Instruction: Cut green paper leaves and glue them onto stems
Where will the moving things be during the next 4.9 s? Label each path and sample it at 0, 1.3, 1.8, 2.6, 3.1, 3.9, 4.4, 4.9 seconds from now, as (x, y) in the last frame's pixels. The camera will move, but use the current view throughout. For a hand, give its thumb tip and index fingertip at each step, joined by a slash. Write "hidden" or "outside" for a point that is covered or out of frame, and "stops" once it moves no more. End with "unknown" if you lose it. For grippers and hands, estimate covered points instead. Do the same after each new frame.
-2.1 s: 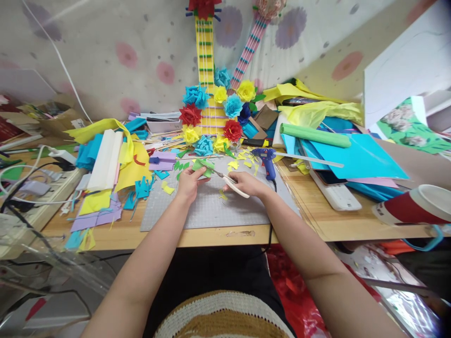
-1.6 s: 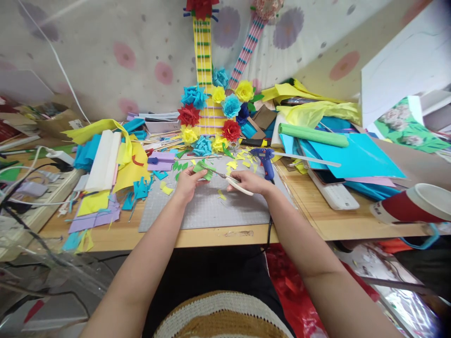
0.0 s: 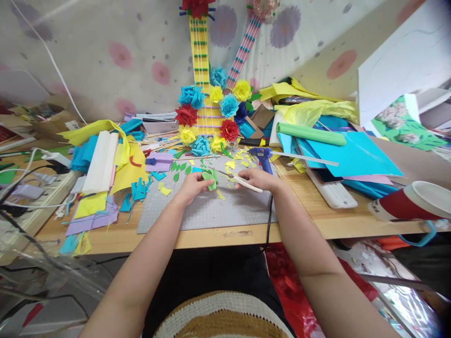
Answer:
white-handled scissors: (237, 179) (224, 167) (227, 169) (221, 180) (222, 180) (230, 181) stops
green paper piece: (210, 178) (212, 172) (199, 166) (202, 167) (202, 168) (205, 171) (206, 170) (208, 173)
left hand: (218, 181)/(214, 180) (217, 174)/(211, 176) (200, 164)/(196, 167) (202, 166)/(199, 167) (203, 167)/(200, 167) (208, 171)/(205, 170) stops
right hand: (233, 189)/(243, 188) (215, 178)/(222, 171) (221, 180)/(228, 172) (215, 190)/(223, 182) (218, 190)/(227, 184) (226, 189)/(236, 186) stops

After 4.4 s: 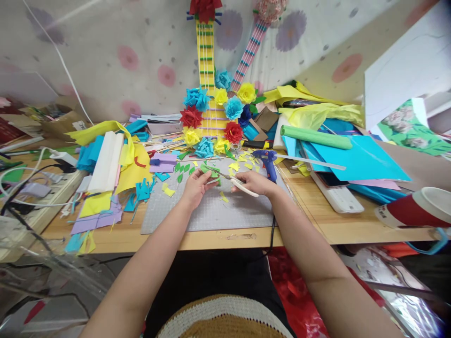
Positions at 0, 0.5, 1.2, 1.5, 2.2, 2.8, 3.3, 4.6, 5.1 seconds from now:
white-handled scissors: (235, 181) (235, 181) (237, 183) (237, 183) (240, 171) (231, 177) (227, 182) (228, 170) (228, 171)
green paper piece: (210, 172) (212, 174) (216, 178) (217, 179) (215, 177) (212, 175) (210, 172) (216, 175) (216, 178)
left hand: (213, 171)/(208, 173) (213, 171)/(208, 174) (220, 177)/(215, 178) (220, 178)/(214, 180) (218, 176)/(213, 178) (211, 172)/(206, 175) (212, 174)/(209, 174) (216, 175)/(210, 179) (219, 179)/(212, 175)
right hand: (230, 190)/(240, 188) (230, 189)/(238, 187) (232, 191)/(240, 189) (233, 192)/(240, 191) (233, 176)/(240, 180) (226, 185)/(232, 179) (224, 192)/(231, 185) (219, 182)/(224, 176) (219, 185)/(226, 178)

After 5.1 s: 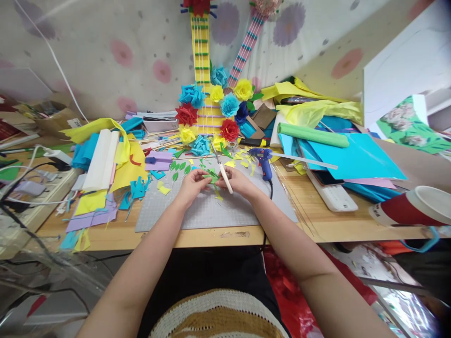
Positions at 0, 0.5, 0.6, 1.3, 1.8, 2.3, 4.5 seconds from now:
white-handled scissors: (222, 170) (240, 166) (240, 166) (239, 181) (245, 178) (252, 176) (252, 176)
green paper piece: (211, 177) (186, 164) (184, 164) (173, 166) (204, 164) (227, 160) (223, 166)
bunch of green paper scraps: (215, 183) (215, 183) (215, 183) (215, 183) (215, 183) (213, 180) (136, 195)
left hand: (213, 177)/(206, 174) (191, 163)/(183, 162) (190, 162)/(182, 161) (194, 167)/(185, 163) (215, 168)/(208, 162) (217, 179)/(216, 174) unknown
right hand: (213, 183)/(220, 176) (238, 175)/(246, 175) (239, 175)/(248, 175) (236, 171)/(238, 165) (216, 168)/(216, 164) (230, 164)/(230, 161) (226, 168)/(226, 164)

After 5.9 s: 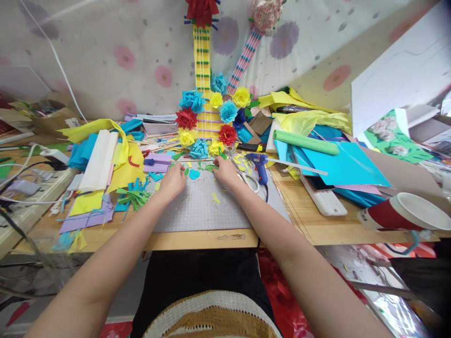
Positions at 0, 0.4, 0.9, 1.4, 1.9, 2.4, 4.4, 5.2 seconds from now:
white-handled scissors: (245, 177) (238, 177) (241, 173) (243, 166) (244, 160) (244, 161) (242, 178) (242, 178)
bunch of yellow paper scraps: (240, 163) (240, 163) (233, 176) (242, 190) (257, 241) stops
left hand: (182, 173)/(185, 171) (195, 174)/(196, 170) (228, 179)/(229, 171) (246, 187)/(249, 176) (230, 168)/(234, 165) (227, 163)/(231, 163) (196, 162)/(196, 163) (200, 163)/(198, 165)
right hand: (216, 169)/(213, 163) (236, 176)/(235, 171) (244, 182)/(247, 176) (246, 173)/(251, 171) (246, 168)/(252, 166) (246, 169)/(253, 167) (251, 167)/(258, 169) (255, 176)/(266, 175)

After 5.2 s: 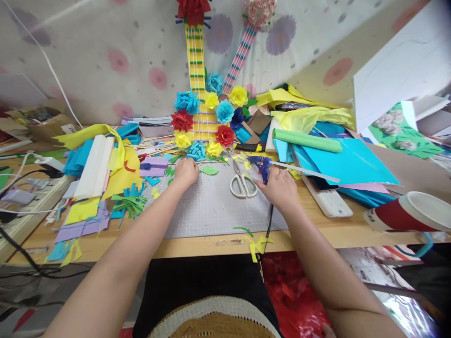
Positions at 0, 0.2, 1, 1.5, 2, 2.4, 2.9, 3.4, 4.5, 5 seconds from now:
white-handled scissors: (241, 179) (239, 179) (232, 170) (216, 183) (209, 188) (207, 190) (205, 190) (204, 192) (208, 190) (215, 188)
small green paper leaf: hidden (190, 161) (189, 184) (185, 181) (188, 187) (189, 186) (193, 186) (193, 187) (193, 188) (188, 186)
left hand: (197, 165)/(195, 167) (190, 164)/(190, 164) (192, 182)/(194, 182) (190, 180)/(192, 182) (194, 186)/(196, 189) (194, 186)/(197, 188) (196, 188)/(200, 191) (194, 189)/(199, 193) (193, 189)/(199, 190) (191, 185)/(195, 184)
right hand: (254, 178)/(266, 176) (239, 184)/(248, 183) (230, 178)/(235, 171) (212, 196)/(222, 178) (202, 201)/(210, 185) (201, 197)/(210, 192) (204, 203)/(209, 201) (202, 202)/(207, 202) (210, 203)/(214, 200) (208, 197)/(213, 191)

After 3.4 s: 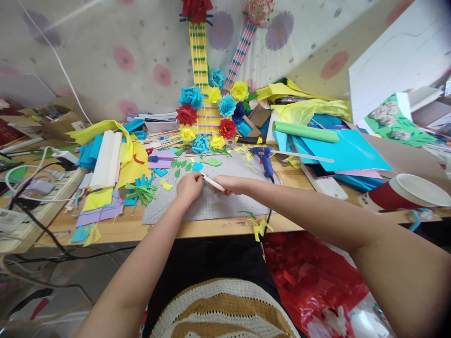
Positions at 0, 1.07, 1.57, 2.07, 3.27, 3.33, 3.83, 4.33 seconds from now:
white-handled scissors: (210, 181) (214, 178) (220, 177) (212, 176) (210, 179) (210, 179) (211, 172) hidden
left hand: (201, 178)/(205, 182) (199, 178)/(204, 180) (198, 174)/(201, 174) (199, 174)/(200, 172) (202, 173)/(201, 176) stops
right hand: (209, 189)/(213, 189) (216, 189)/(220, 186) (215, 183)/(219, 179) (205, 187)/(217, 176) (211, 190)/(212, 187) (212, 190)/(214, 187) (210, 187)/(213, 184) unknown

